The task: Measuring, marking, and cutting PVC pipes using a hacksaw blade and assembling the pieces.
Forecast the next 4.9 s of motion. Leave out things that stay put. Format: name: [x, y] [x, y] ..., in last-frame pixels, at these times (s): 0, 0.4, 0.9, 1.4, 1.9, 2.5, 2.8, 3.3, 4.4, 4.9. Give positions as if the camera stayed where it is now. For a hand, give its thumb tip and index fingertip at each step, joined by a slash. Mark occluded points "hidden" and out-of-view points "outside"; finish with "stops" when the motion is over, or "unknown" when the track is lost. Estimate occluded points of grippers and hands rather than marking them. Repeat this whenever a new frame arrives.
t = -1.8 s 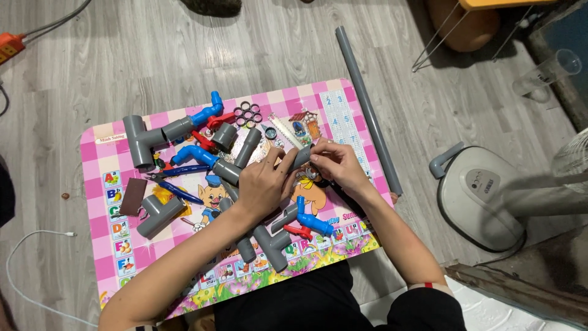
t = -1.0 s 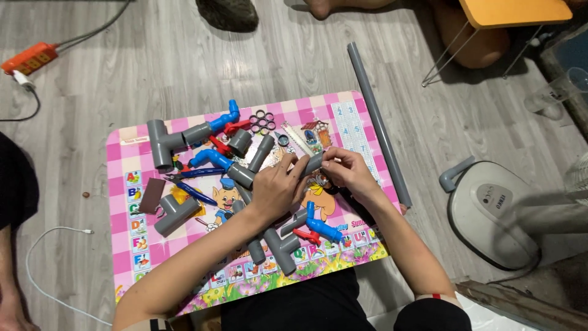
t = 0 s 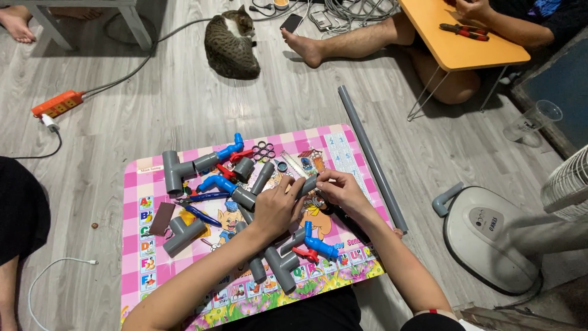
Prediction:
hacksaw blade with black taped handle: [322, 197] [322, 197] [322, 197] [322, 197] [322, 197] [320, 199] [321, 195] [368, 160] [354, 183] [350, 162]
right hand: [318, 183]/[315, 181] [316, 183]/[315, 182] [326, 178]/[328, 176] [323, 177]/[326, 176] [323, 175]/[326, 175] [321, 196]/[326, 191] [320, 205]/[323, 193] [369, 161]/[366, 156] [353, 178]/[352, 177] [347, 154]/[347, 154]

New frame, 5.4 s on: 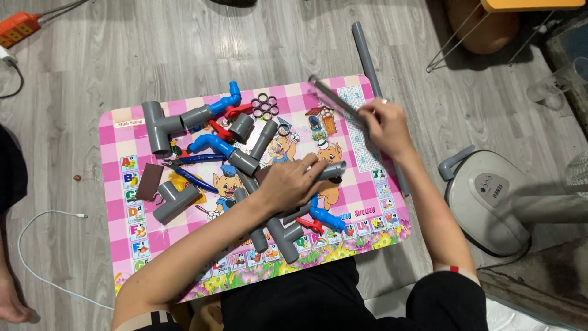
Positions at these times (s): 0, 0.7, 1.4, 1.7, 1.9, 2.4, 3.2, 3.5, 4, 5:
short gray PVC pipe: [323, 173] [330, 171] [333, 178] [334, 181] [337, 181] [339, 180] [334, 177] [332, 173] [325, 169] [323, 174]
hacksaw blade with black taped handle: [362, 121] [364, 119] [371, 122] [373, 129] [374, 127] [380, 126] [388, 142] [387, 140] [380, 138] [347, 120]
left hand: [324, 177]/[325, 160] [331, 179]/[331, 162] [333, 186]/[335, 169] [334, 189]/[336, 171] [335, 190]/[338, 172] [339, 188]/[343, 170] [332, 187]/[336, 169] [332, 182]/[333, 165] [327, 178]/[328, 162] [325, 183]/[325, 166]
right hand: [359, 114]/[358, 115] [361, 110]/[360, 111] [367, 113]/[368, 114] [371, 116]/[374, 118] [372, 116]/[376, 119] [378, 117]/[382, 118] [382, 131]/[385, 132] [380, 130]/[384, 132] [376, 127]/[378, 129] [342, 112]/[346, 115]

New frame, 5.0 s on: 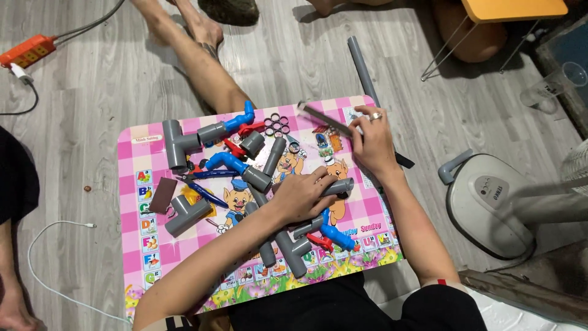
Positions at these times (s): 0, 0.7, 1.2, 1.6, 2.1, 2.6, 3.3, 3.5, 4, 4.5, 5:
hacksaw blade with black taped handle: [355, 135] [357, 138] [361, 137] [355, 152] [350, 159] [343, 159] [361, 154] [355, 160] [372, 169] [382, 176] [356, 189]
right hand: [349, 126]/[353, 130] [350, 130]/[356, 132] [356, 133]/[361, 134] [350, 143]/[356, 143] [347, 149]/[352, 149] [340, 150]/[347, 151] [357, 146]/[362, 146] [348, 152]/[355, 152] [370, 161]/[374, 161] [377, 169]/[381, 169] [355, 179]/[358, 180]

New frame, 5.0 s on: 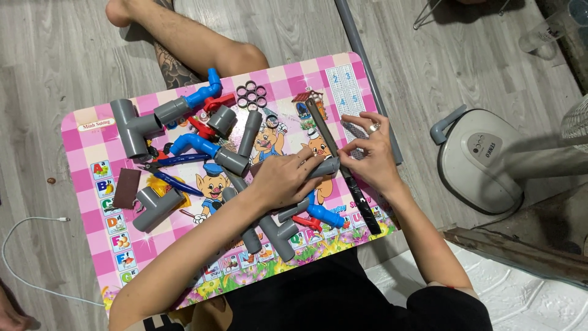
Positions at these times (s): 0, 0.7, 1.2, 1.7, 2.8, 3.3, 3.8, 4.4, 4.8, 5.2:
short gray PVC pipe: [319, 169] [324, 190] [323, 187] [322, 185] [291, 150] [301, 168] [303, 166] [301, 169] [291, 160] [300, 157]
hacksaw blade with black taped handle: [341, 163] [328, 166] [335, 168] [338, 137] [335, 122] [336, 122] [335, 123] [336, 122] [335, 123] [324, 134]
left hand: [321, 178]/[320, 161] [321, 195]/[326, 179] [322, 193]/[327, 177] [321, 192]/[325, 174] [293, 158]/[293, 139] [307, 174]/[307, 162] [313, 177]/[308, 163] [308, 174]/[307, 166] [304, 164]/[304, 159] [292, 148]/[306, 138]
right hand: [339, 152]/[342, 153] [323, 152]/[326, 152] [331, 152]/[333, 151] [337, 123]/[341, 124] [337, 107]/[335, 110] [337, 109]/[335, 111] [335, 108]/[334, 111] [336, 108]/[335, 110] [333, 115]/[331, 112] [328, 131]/[319, 120]

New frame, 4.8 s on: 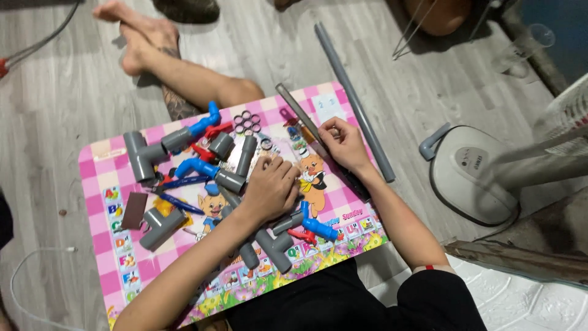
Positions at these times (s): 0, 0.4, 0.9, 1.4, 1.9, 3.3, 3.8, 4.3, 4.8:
short gray PVC pipe: [283, 178] [291, 174] stops
hacksaw blade with black taped handle: [322, 143] [313, 154] [312, 156] [304, 174] [304, 183] [325, 136] [331, 134] [330, 139] [328, 141]
left hand: [296, 181]/[295, 176] [283, 166]/[295, 156] [290, 168]/[300, 162] [304, 185]/[312, 181] [302, 191]/[305, 186] [291, 168]/[286, 170] stops
right hand: [320, 135]/[318, 133] [317, 150]/[308, 140] [310, 154]/[304, 144] [302, 167]/[291, 149] [303, 175]/[286, 156] [321, 132]/[327, 112] [326, 131]/[332, 110] [322, 134]/[329, 108] [322, 137]/[325, 111]

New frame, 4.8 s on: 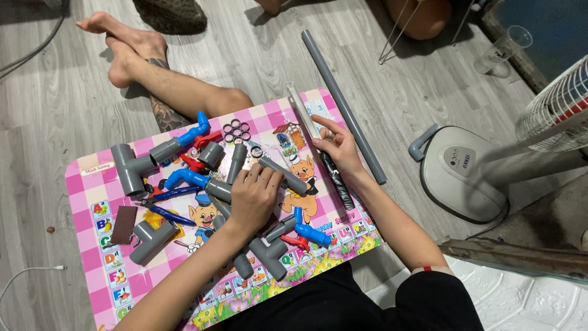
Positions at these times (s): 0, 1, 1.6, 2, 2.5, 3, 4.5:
hacksaw blade with black taped handle: [320, 146] [323, 153] [322, 156] [321, 154] [320, 143] [318, 149] [309, 159]
right hand: [313, 143]/[315, 116] [322, 144]/[313, 125] [323, 142]/[312, 125] [321, 146]/[306, 131] [316, 136]/[308, 118] [311, 147]/[303, 127] [304, 154]/[294, 133]

